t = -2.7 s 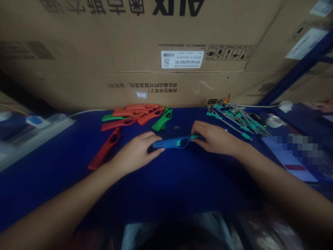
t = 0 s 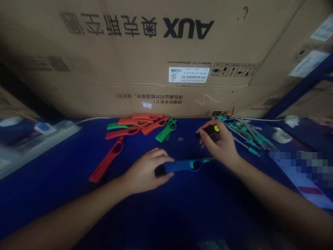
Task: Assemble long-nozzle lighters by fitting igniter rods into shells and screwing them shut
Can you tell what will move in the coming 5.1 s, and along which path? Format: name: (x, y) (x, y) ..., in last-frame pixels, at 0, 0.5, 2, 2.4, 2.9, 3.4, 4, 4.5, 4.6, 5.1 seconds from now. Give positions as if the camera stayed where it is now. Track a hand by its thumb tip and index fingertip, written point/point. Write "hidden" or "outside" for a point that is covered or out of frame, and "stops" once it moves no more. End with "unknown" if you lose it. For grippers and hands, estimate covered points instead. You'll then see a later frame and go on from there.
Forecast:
blue long-nozzle lighter: (187, 165) (187, 166) (194, 167) (195, 168) (192, 169) (190, 169) stops
black and yellow screwdriver: (209, 131) (207, 132) (204, 143) (205, 144) (204, 147) (202, 147) (200, 150) (200, 151) (199, 151) (198, 152)
left hand: (172, 174)/(177, 163) (172, 173)/(177, 163) (178, 175)/(182, 174) (178, 174)/(181, 174) (181, 177)/(181, 176) (180, 180)/(184, 165) stops
right hand: (199, 131)/(203, 128) (198, 132)/(202, 130) (202, 132)/(205, 134) (204, 132)/(208, 135) (196, 155)/(208, 125) (190, 164)/(207, 131) (190, 166)/(202, 137) (190, 167)/(201, 137) (189, 166)/(200, 138) (188, 165)/(195, 139)

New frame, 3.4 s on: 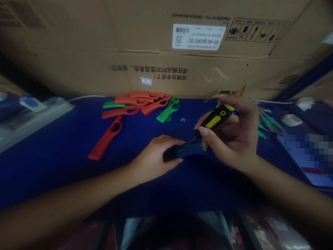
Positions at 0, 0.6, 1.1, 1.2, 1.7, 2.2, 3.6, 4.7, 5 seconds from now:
blue long-nozzle lighter: (193, 149) (191, 149) (191, 149) (191, 149) (191, 150) (202, 150) (201, 147) stops
black and yellow screwdriver: (212, 122) (209, 125) (209, 126) (208, 126) (206, 127) (197, 121) (208, 124) (205, 120) (210, 125)
left hand: (182, 159)/(187, 145) (182, 159)/(187, 146) (182, 159)/(187, 147) (182, 159)/(187, 147) (182, 159)/(186, 146) (190, 160)/(195, 147) (193, 158)/(197, 146) stops
right hand: (196, 141)/(220, 102) (195, 143)/(215, 107) (195, 144)/(213, 109) (195, 143)/(212, 109) (193, 142)/(206, 111) (190, 133)/(184, 108) (219, 121)/(196, 101) (213, 117)/(196, 95) (211, 125)/(202, 109)

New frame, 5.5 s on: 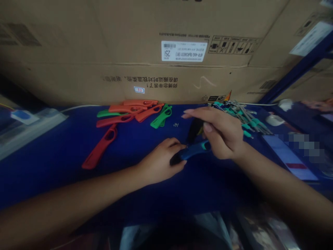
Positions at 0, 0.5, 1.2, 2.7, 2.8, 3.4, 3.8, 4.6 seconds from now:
black and yellow screwdriver: (195, 129) (192, 128) (197, 127) (194, 125) (193, 126) (200, 126) (198, 126) (195, 139)
right hand: (205, 126)/(188, 114) (202, 123)/(183, 110) (188, 135)/(185, 113) (201, 122)/(184, 109) (196, 123)/(184, 108) (193, 129)/(186, 114) (190, 134)/(186, 118) (201, 139)/(186, 126)

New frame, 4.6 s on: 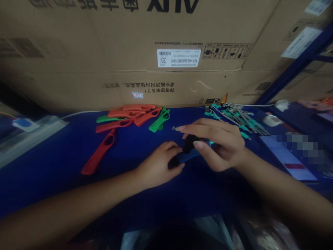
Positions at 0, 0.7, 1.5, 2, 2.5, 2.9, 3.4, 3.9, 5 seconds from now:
black and yellow screwdriver: (189, 143) (187, 133) (188, 134) (191, 131) (193, 133) (191, 130) (193, 133) (192, 137) (190, 132)
right hand: (196, 142)/(180, 131) (193, 136)/(174, 119) (191, 134)/(179, 121) (188, 136)/(179, 121) (184, 141)/(179, 122) (185, 135)/(183, 124) (184, 140)/(181, 130) (185, 143)/(181, 133) (184, 141)/(179, 128)

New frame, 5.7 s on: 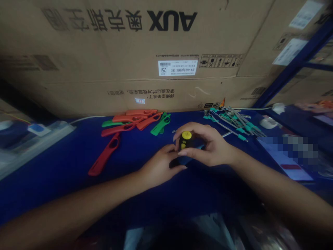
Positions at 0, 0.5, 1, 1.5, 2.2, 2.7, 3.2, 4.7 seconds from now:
blue long-nozzle lighter: (186, 158) (193, 156) (192, 145) (182, 113) (167, 114) (173, 114) stops
black and yellow screwdriver: (185, 141) (203, 133) (203, 135) (191, 113) (176, 112) (203, 122) (209, 120) hidden
green lighter shell half: (160, 125) (160, 125) (166, 123) (160, 128) (144, 127) stops
green lighter shell half: (162, 128) (162, 128) (167, 126) (161, 130) (145, 130) stops
left hand: (186, 167)/(187, 157) (181, 163)/(186, 154) (171, 130)/(170, 126) (154, 134)/(156, 130) (139, 135)/(141, 130) stops
right hand: (179, 155)/(176, 141) (190, 135)/(189, 133) (200, 151)/(195, 143) (188, 119)/(190, 113) (175, 117)/(176, 112) (197, 127)/(198, 122) (205, 125)/(206, 121) unknown

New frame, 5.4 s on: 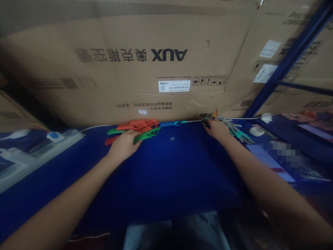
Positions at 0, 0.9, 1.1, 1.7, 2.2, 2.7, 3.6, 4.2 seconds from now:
green lighter shell half: (148, 135) (150, 135) (151, 139) (168, 156) (171, 144) (175, 168) (172, 166) (172, 164)
green lighter shell half: (149, 136) (151, 137) (152, 140) (167, 159) (171, 157) (170, 152) stops
left hand: (140, 140)/(142, 135) (142, 142)/(145, 136) (141, 146)/(145, 140) (160, 163)/(162, 153) (163, 163)/(159, 154) (162, 158)/(162, 150) (161, 161)/(166, 157) (159, 160)/(166, 158)
right hand: (205, 127)/(206, 122) (182, 145)/(179, 145) (180, 148)/(177, 149) (176, 162)/(177, 162) (181, 141)/(184, 145) (183, 160)/(190, 164) (183, 159)/(183, 159) (183, 159)/(183, 159)

